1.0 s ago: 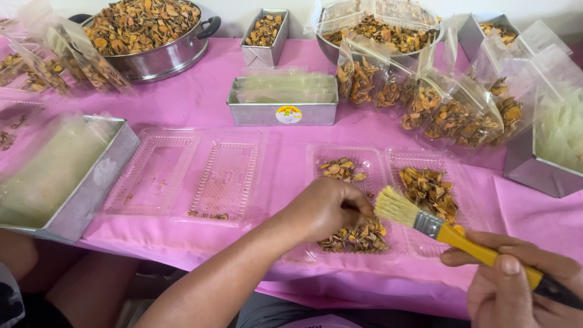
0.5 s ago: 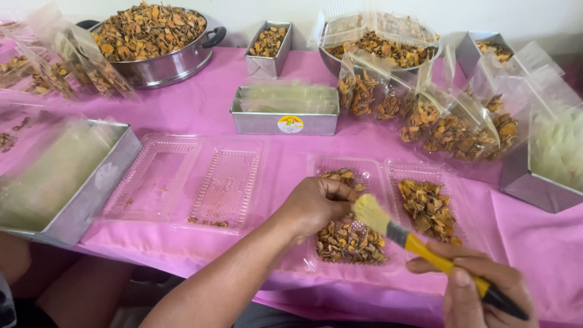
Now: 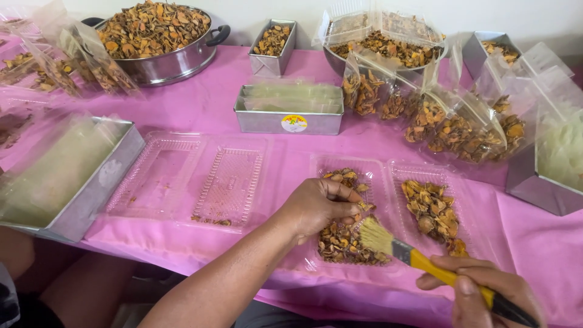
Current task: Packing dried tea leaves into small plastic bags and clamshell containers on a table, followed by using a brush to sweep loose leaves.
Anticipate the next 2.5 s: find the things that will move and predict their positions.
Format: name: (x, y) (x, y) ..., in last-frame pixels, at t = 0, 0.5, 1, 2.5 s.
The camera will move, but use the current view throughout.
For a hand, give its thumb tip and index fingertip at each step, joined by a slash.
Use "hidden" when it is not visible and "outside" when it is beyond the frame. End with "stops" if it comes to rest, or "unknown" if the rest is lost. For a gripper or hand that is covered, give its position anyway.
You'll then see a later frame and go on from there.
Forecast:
yellow-handled paintbrush: (439, 272) (464, 267) (474, 257) (479, 260)
small dried tea leaf piece: (365, 208) (365, 210) (348, 179) hidden
left hand: (359, 211)/(361, 202) (360, 213)/(363, 204) (344, 174)/(354, 175) (350, 243)/(358, 251)
right hand: (465, 277)/(452, 281) (499, 275)/(473, 269) (505, 255)/(475, 245) (521, 264)/(488, 250)

